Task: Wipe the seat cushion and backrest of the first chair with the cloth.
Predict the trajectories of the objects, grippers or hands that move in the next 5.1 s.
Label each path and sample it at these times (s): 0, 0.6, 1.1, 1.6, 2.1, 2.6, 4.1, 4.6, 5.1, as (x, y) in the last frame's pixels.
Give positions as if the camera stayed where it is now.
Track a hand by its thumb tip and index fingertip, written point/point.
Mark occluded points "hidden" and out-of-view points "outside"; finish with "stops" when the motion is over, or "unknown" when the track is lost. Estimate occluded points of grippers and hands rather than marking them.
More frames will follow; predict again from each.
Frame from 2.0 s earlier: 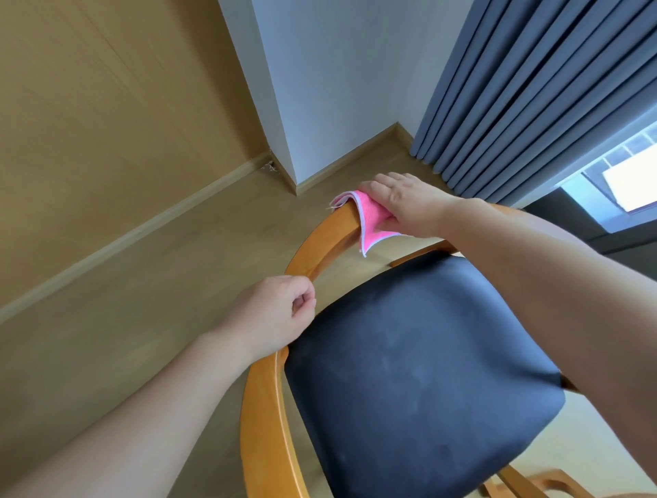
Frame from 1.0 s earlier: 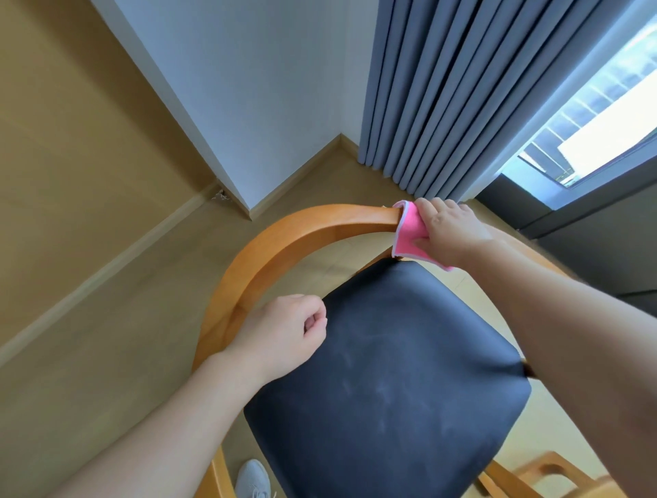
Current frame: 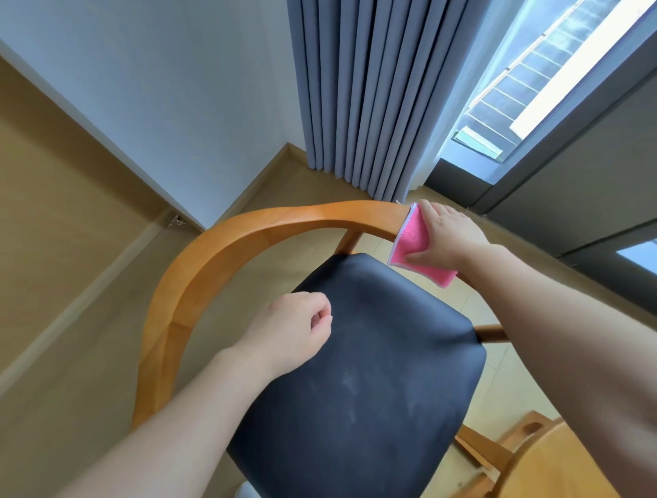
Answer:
pink cleaning cloth: (417, 242) (459, 263) (506, 298) (532, 327) (547, 363) outside hidden outside outside
left hand: (325, 312)/(320, 323) (363, 328)/(360, 340) (414, 357)/(411, 369) (415, 376)/(410, 390) (370, 387)/(363, 404) outside unknown
right hand: (400, 256)/(417, 212) (443, 275)/(477, 235) (492, 311)/(533, 280) (513, 338)/(560, 321) (540, 401)/(526, 363) outside unknown

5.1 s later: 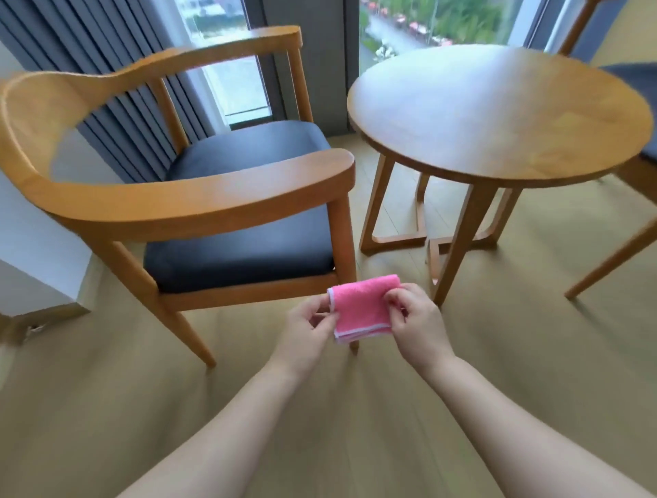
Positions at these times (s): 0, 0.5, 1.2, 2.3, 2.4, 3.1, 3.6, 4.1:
pink cleaning cloth: (364, 307) (350, 284) (340, 277) (339, 207) (339, 225) (346, 290) (338, 277) (286, 285)
left hand: (338, 314)/(346, 300) (334, 294)/(336, 289) (273, 300)/(277, 305) (269, 304)/(275, 308) (268, 304)/(275, 307) (267, 306)/(274, 303) (250, 322)/(258, 319) (213, 352)/(205, 367)
right hand: (392, 305)/(380, 300) (342, 288)/(352, 273) (320, 281)/(361, 251) (327, 210)/(352, 190) (323, 229)/(350, 204) (335, 294)/(360, 268) (352, 292)/(318, 279) (294, 300)/(268, 285)

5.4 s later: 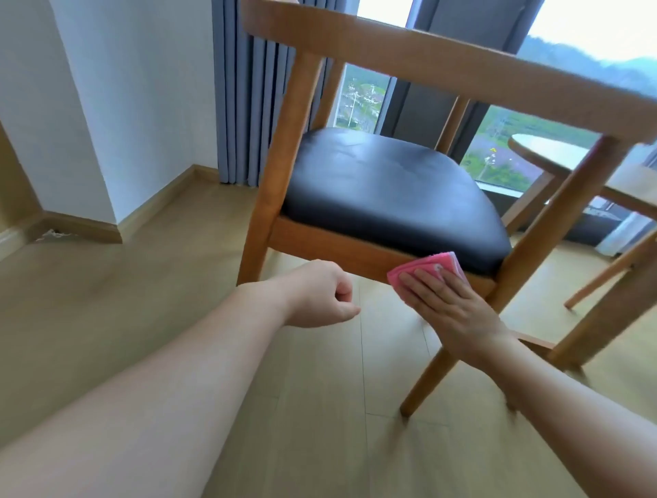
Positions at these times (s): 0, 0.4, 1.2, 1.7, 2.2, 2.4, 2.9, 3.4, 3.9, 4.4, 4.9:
pink cleaning cloth: (426, 274) (483, 299) (311, 243) (298, 237) (292, 212) (273, 119) (269, 141) (251, 220) (270, 161) (272, 113) outside
left hand: (362, 303)/(341, 315) (398, 316)/(375, 328) (262, 279)/(239, 298) (256, 270)/(235, 292) (239, 264)/(220, 287) (218, 250)/(194, 275) (193, 255)/(174, 278) (179, 267)/(160, 292) (224, 245)/(207, 269) (199, 210)/(196, 222) outside
right hand: (436, 304)/(403, 278) (497, 331)/(465, 300) (319, 272)/(290, 243) (310, 266)/(279, 239) (320, 247)/(279, 223) (308, 156)/(265, 132) (272, 173)/(272, 154) (263, 245)/(243, 214) (297, 184)/(257, 164) (287, 135)/(254, 123) outside

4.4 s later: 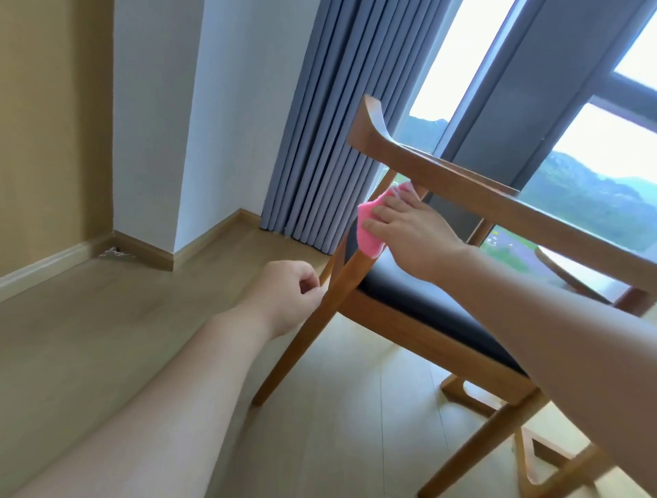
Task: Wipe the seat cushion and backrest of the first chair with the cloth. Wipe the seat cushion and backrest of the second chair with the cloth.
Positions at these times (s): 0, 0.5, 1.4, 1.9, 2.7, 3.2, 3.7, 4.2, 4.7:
pink cleaning cloth: (381, 218) outside outside outside outside (357, 58) (347, 110) (373, 140) (390, 150)
left hand: (324, 285)/(321, 295) outside outside outside outside (363, 56)/(370, 41) (351, 98)/(345, 92) (334, 129)/(331, 124) (327, 141)/(320, 139)
right hand: (390, 236)/(364, 221) outside outside outside outside (363, 65)/(370, 64) (351, 127)/(355, 101) (370, 167)/(367, 123) (383, 179)/(383, 129)

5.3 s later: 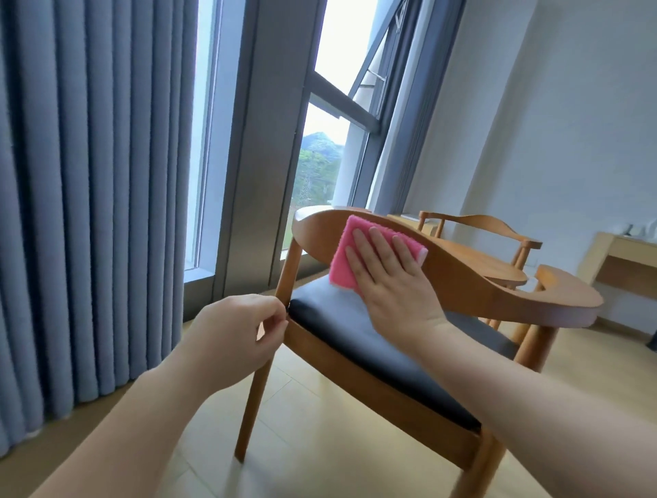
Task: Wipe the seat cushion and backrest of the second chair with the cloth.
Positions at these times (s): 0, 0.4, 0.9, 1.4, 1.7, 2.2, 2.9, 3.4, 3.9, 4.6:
pink cleaning cloth: (370, 252) (303, 235) (294, 229) (374, 247) (470, 289) (349, 251) (277, 236) (275, 236) (280, 270) (270, 312)
left hand: (287, 324)/(286, 332) (234, 313)/(234, 320) (230, 304)/(230, 311) (294, 318)/(293, 326) (306, 322)/(305, 330) (268, 317)/(269, 322) (206, 310)/(209, 316) (201, 318)/(202, 325) (214, 327)/(215, 334) (204, 328)/(205, 338)
right hand: (369, 282)/(352, 238) (292, 253)/(292, 220) (283, 245)/(285, 212) (367, 277)/(358, 233) (459, 318)/(465, 273) (345, 281)/(329, 238) (274, 248)/(272, 222) (275, 249)/(273, 226) (272, 285)/(264, 264) (264, 333)/(254, 312)

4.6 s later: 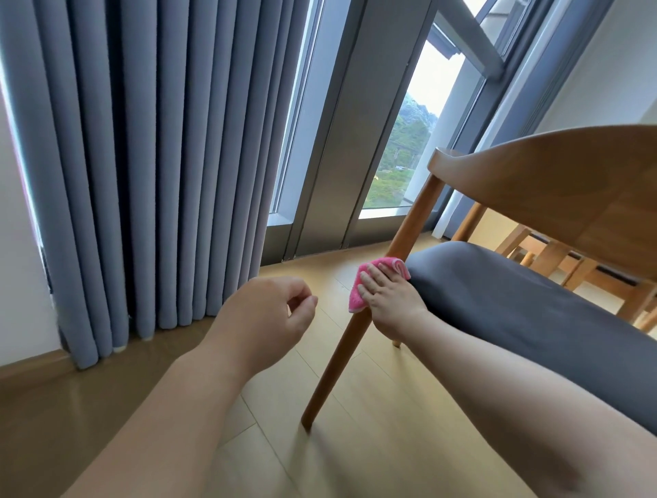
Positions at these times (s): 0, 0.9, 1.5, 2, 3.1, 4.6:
pink cleaning cloth: (375, 280) (388, 263) (381, 297) (392, 308) (545, 441) (414, 315)
left hand: (317, 293)/(316, 306) (321, 305)/(319, 316) (338, 323)/(336, 330) (369, 353)/(362, 365) (468, 423)/(451, 439) (378, 368)/(373, 379)
right hand: (365, 305)/(355, 276) (377, 288)/(365, 259) (386, 325)/(362, 301) (391, 347)/(374, 314) (584, 494)/(529, 455) (410, 348)/(388, 310)

